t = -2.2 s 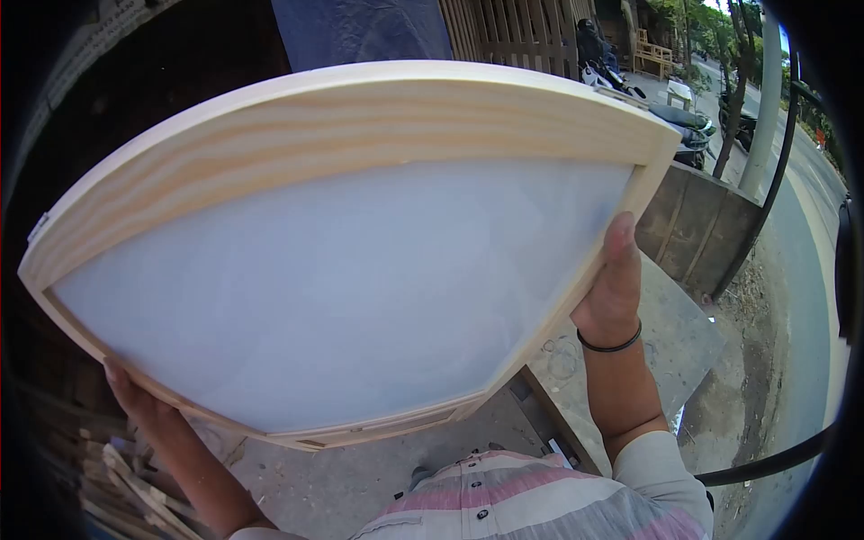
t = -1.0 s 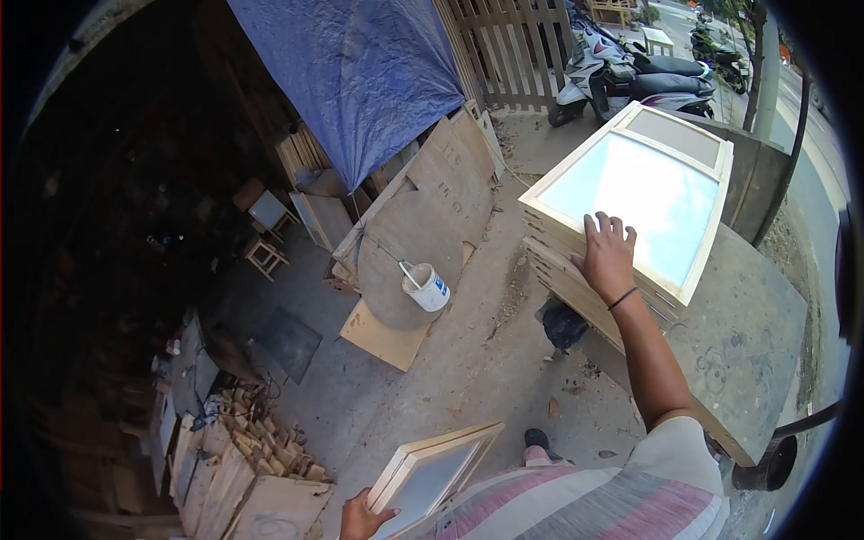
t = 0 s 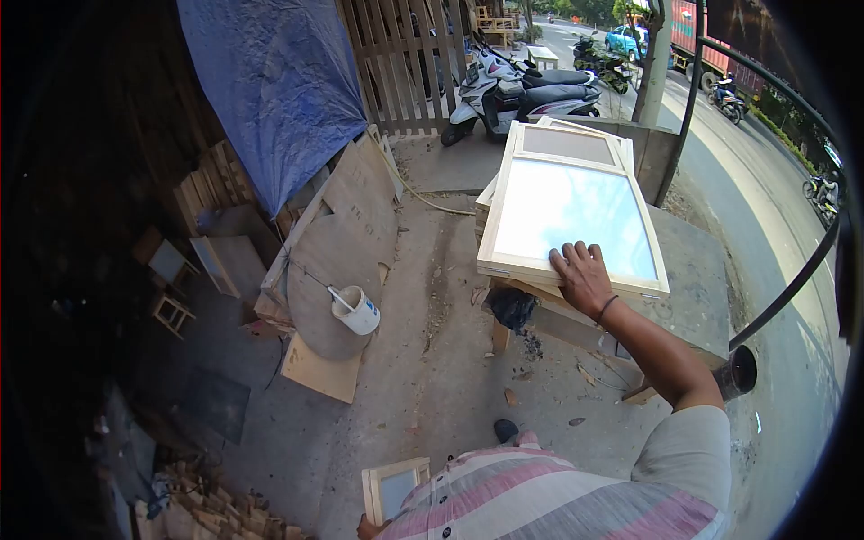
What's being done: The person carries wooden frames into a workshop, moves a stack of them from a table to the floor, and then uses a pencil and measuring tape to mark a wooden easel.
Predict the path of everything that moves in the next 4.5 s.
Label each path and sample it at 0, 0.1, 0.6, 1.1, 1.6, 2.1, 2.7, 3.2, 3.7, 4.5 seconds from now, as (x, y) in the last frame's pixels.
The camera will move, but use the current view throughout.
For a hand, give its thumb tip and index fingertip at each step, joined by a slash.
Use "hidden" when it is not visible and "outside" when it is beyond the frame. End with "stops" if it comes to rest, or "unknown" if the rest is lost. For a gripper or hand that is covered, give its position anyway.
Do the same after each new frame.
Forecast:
folded wooden easel with white panel: (397, 491) (403, 487) (413, 470) (413, 476) (397, 502) outside (290, 513) (215, 450) (161, 382) (154, 309)
folded wooden easel with white and black panels: (574, 209) (574, 209) (595, 174) (652, 104) (597, 82) (324, 175) (195, 298) (186, 304) (182, 298) (184, 287)
left hand: (392, 522)/(378, 516) (396, 518)/(379, 512) (411, 497)/(388, 492) (410, 489)/(387, 488) (391, 521)/(372, 522) outside (268, 515)/(266, 529) (192, 442)/(189, 451) (145, 373)/(141, 377) (143, 297)/(142, 296)
right hand: (566, 273)/(558, 253) (561, 269)/(549, 246) (596, 215)/(590, 183) (666, 77)/(683, 67) (724, 67)/(724, 56) (299, 122)/(350, 98) (156, 280)/(161, 272) (152, 286)/(157, 281) (158, 282)/(161, 277) (171, 277)/(174, 273)

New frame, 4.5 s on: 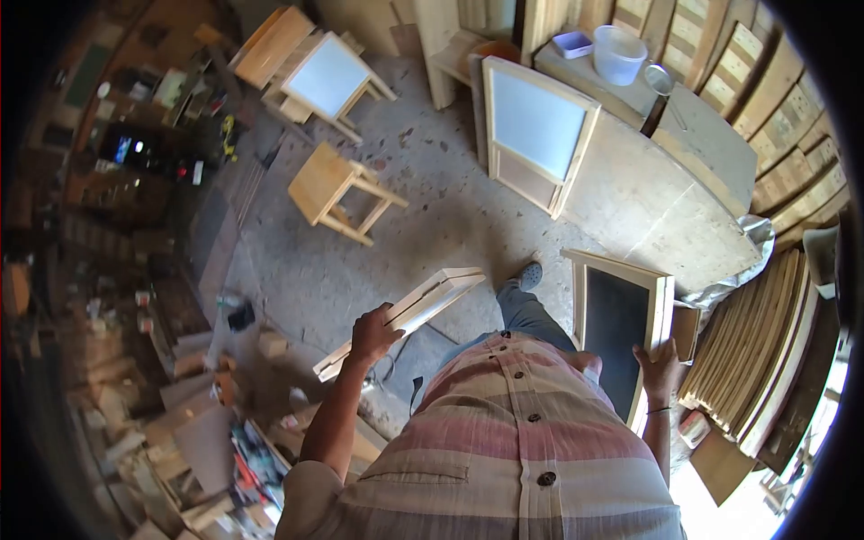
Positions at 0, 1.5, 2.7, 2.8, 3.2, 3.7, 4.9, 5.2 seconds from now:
folded wooden easel with white panel: (412, 313) (538, 137) (530, 123) stops
folded wooden easel with white and black panels: (618, 331) (526, 309) (515, 321) (523, 318) (535, 279) (517, 228) (530, 179) (530, 161)
left hand: (404, 333)/(393, 317) (531, 114)/(547, 104) (421, 155)/(427, 148) (402, 157)/(406, 152) (385, 152)/(386, 151) (397, 100)/(397, 102) (389, 97)/(389, 100) (388, 96)/(387, 99)
right hand: (636, 348)/(658, 343) (520, 283)/(523, 309) (517, 293)/(516, 321) (529, 293)/(527, 319) (546, 253)/(547, 272) (519, 181)/(521, 199) (533, 108)/(531, 125) (538, 103)/(538, 123)

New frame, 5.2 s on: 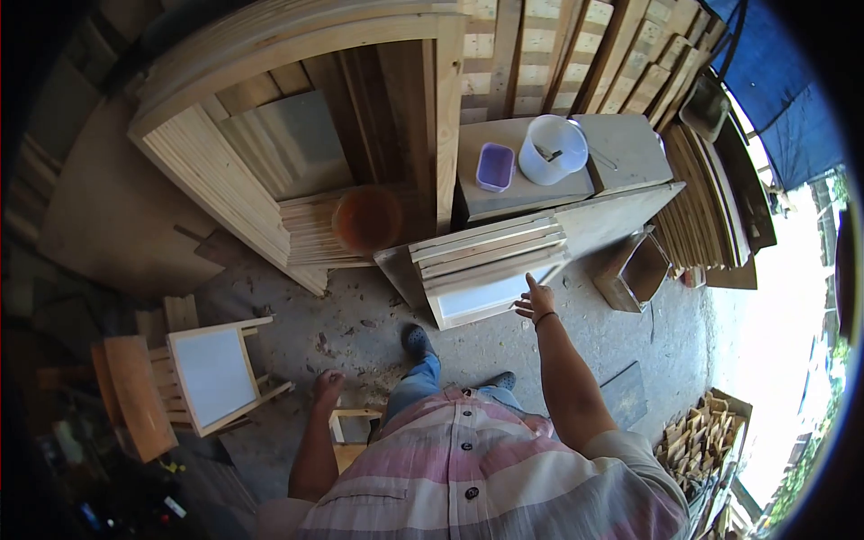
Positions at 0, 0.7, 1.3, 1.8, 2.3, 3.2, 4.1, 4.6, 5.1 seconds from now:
left hand: (342, 375)/(340, 375) (447, 353)/(437, 350) (642, 355)/(636, 348) (719, 323)/(715, 318) (767, 324)/(762, 320) (787, 246)/(783, 245) (800, 159)/(796, 159) stops
right hand: (526, 274)/(528, 285) (584, 457)/(581, 459) (695, 421)/(690, 421) (676, 451)/(673, 454) (761, 385)/(759, 386) (783, 313)/(781, 316) (808, 176)/(805, 173) (803, 169)/(800, 169) (805, 167)/(802, 168)

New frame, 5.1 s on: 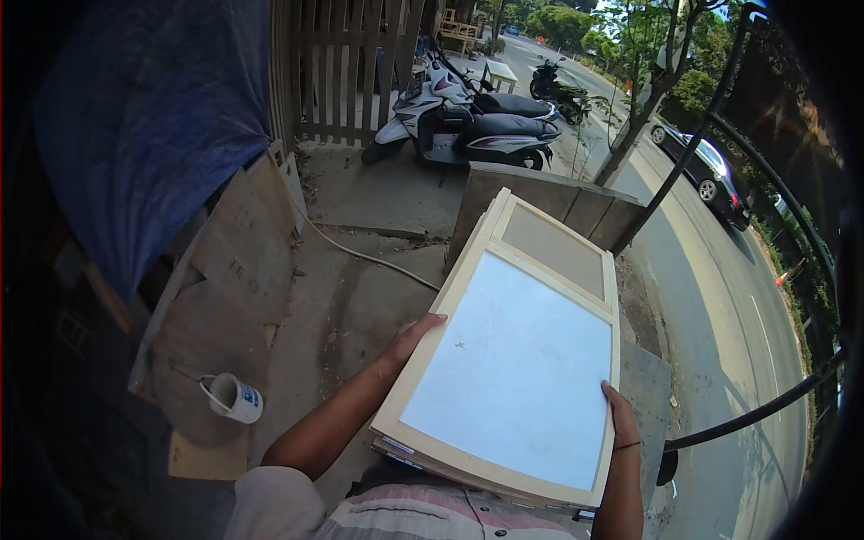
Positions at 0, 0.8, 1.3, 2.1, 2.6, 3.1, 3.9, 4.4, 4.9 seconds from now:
bundle of folded wooden easels: (513, 354) (509, 344) (286, 509) hidden (100, 518) hidden hidden (32, 359) (35, 309)
left hand: (441, 318)/(453, 330) (452, 352)/(444, 316) unknown
right hand: (605, 383)/(592, 389) (613, 383)/(591, 376) (458, 454)/(384, 424) outside (132, 525)/(140, 525) unknown

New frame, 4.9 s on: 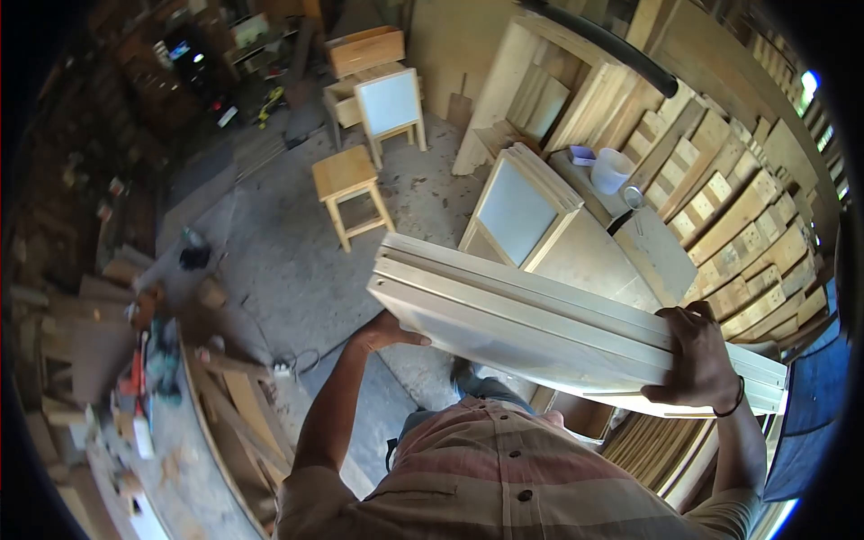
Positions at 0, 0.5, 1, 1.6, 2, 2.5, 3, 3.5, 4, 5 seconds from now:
bundle of folded wooden easels: (567, 337) (548, 147) (541, 131) (565, 152) (553, 168) (552, 173) (550, 174) (551, 178) (546, 183) (524, 172)
left hand: (427, 348)/(419, 294) (473, 151)/(490, 117) (503, 145)/(531, 136) (504, 187)/(528, 181) (500, 198)/(522, 192) (499, 197)/(521, 192) (497, 198)/(521, 192) (501, 201)/(523, 194) (502, 195)/(523, 188) (508, 190)/(529, 182)
right hand: (654, 387)/(660, 323) (608, 254)/(618, 225) (528, 244)/(546, 239) (522, 258)/(540, 261) (508, 316)/(522, 327) (512, 322)/(519, 335) (516, 326)/(520, 339) (515, 327)/(518, 339) (512, 329)/(514, 342) (437, 336)/(435, 350)

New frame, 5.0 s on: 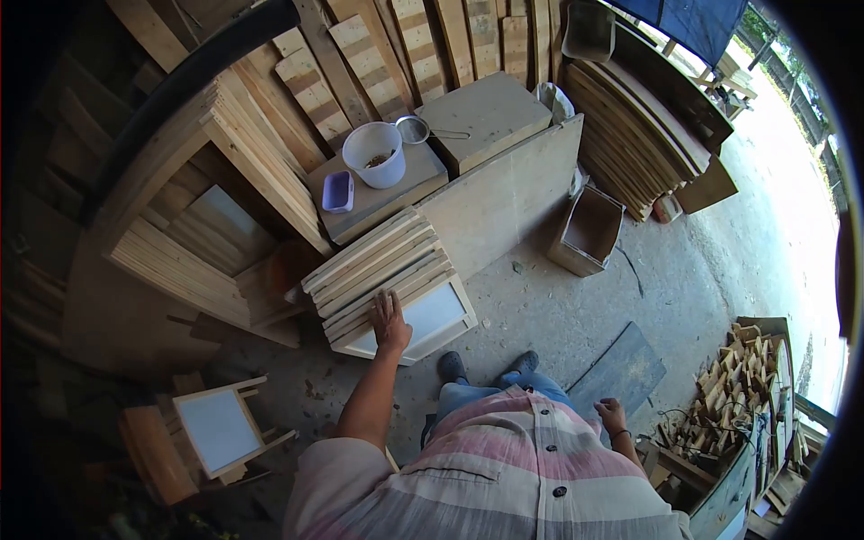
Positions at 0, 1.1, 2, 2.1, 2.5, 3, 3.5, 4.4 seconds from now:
bundle of folded wooden easels: (402, 310) (560, 321) hidden hidden hidden hidden hidden hidden
left hand: (405, 324)/(393, 291) (637, 353)/(626, 344) (752, 230)/(748, 229) (760, 215)/(754, 214) (755, 170)/(750, 170) (745, 114)/(742, 117) (733, 51)/(727, 53) (729, 44)/(725, 49)
right hand: (595, 405)/(601, 402) (714, 386)/(711, 386) (763, 319)/(761, 322) (778, 291)/(776, 294) (790, 218)/(788, 220) (776, 190)/(775, 192) (757, 73)/(754, 73) (738, 54)/(733, 55)

